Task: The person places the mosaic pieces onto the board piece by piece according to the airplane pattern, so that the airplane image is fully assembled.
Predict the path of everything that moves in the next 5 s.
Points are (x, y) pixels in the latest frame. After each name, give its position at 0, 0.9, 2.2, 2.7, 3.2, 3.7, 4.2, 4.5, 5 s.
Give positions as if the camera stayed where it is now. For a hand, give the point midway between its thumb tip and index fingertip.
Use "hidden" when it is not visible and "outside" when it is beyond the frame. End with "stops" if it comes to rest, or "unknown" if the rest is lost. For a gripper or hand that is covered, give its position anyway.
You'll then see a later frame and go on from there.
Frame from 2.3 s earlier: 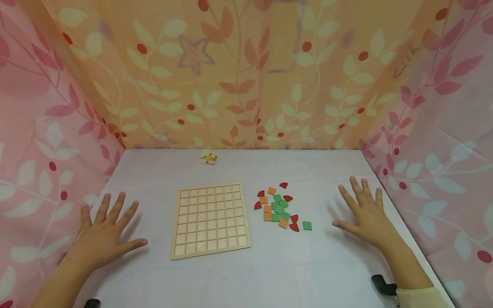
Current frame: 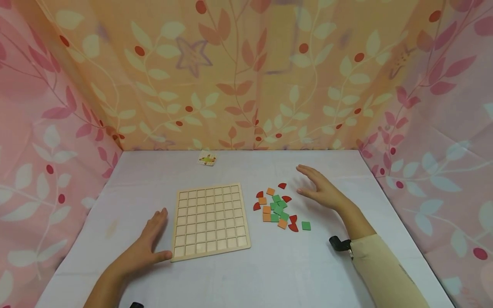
red quarter-circle tile: (282, 186) (282, 186) (282, 185) (282, 185) (287, 180) (279, 180) (262, 184) (252, 187) (243, 190)
left hand: (168, 234) (175, 242) (180, 231) stops
right hand: (297, 180) (287, 183) (280, 186) (280, 188) (284, 183) (276, 182) (258, 185) (248, 189) (239, 192)

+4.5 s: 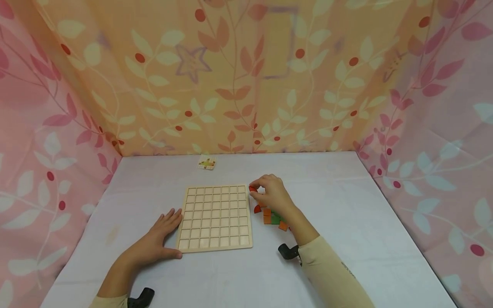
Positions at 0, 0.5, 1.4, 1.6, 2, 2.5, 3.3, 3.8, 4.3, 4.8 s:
red quarter-circle tile: (253, 189) (243, 193) (242, 200) stops
right hand: (249, 191) (239, 195) (238, 203) (237, 203) (237, 203) (238, 204) (237, 204) (244, 200) (262, 193) (270, 190)

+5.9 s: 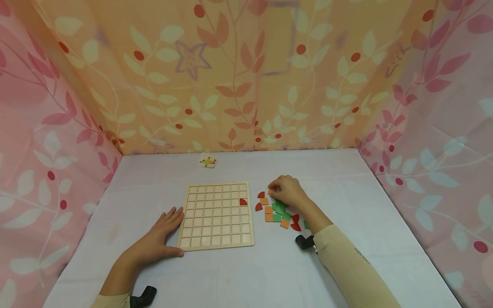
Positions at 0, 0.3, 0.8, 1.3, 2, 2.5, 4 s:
orange square tile: (272, 191) (272, 191) (265, 187) (250, 198) (244, 207) stops
right hand: (268, 192) (268, 191) (263, 187) (247, 198) (240, 207) stops

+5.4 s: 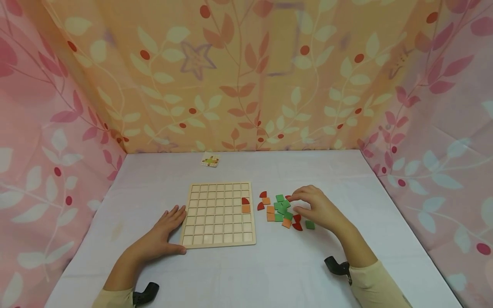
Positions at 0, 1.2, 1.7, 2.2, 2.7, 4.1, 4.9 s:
red quarter-circle tile: (297, 218) (297, 218) (297, 218) (297, 218) (297, 218) (284, 206) (256, 207)
right hand: (290, 206) (298, 216) (296, 219) (295, 221) (294, 221) (281, 209) (252, 210)

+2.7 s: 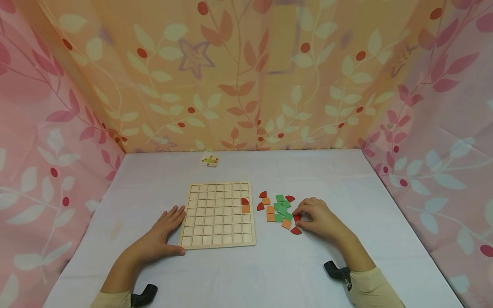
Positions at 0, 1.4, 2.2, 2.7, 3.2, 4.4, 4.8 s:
red quarter-circle tile: (297, 218) (285, 206) (256, 208) (246, 213) (245, 216) stops
right hand: (294, 222) (281, 210) (252, 211) (243, 215) (243, 219) stops

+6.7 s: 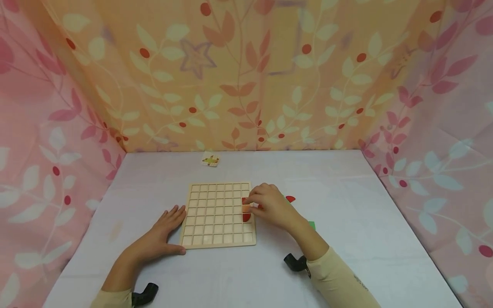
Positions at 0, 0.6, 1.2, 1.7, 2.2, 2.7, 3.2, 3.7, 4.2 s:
right hand: (246, 208) (268, 202) (269, 214) (267, 219) (266, 222) (268, 222) (267, 223) stops

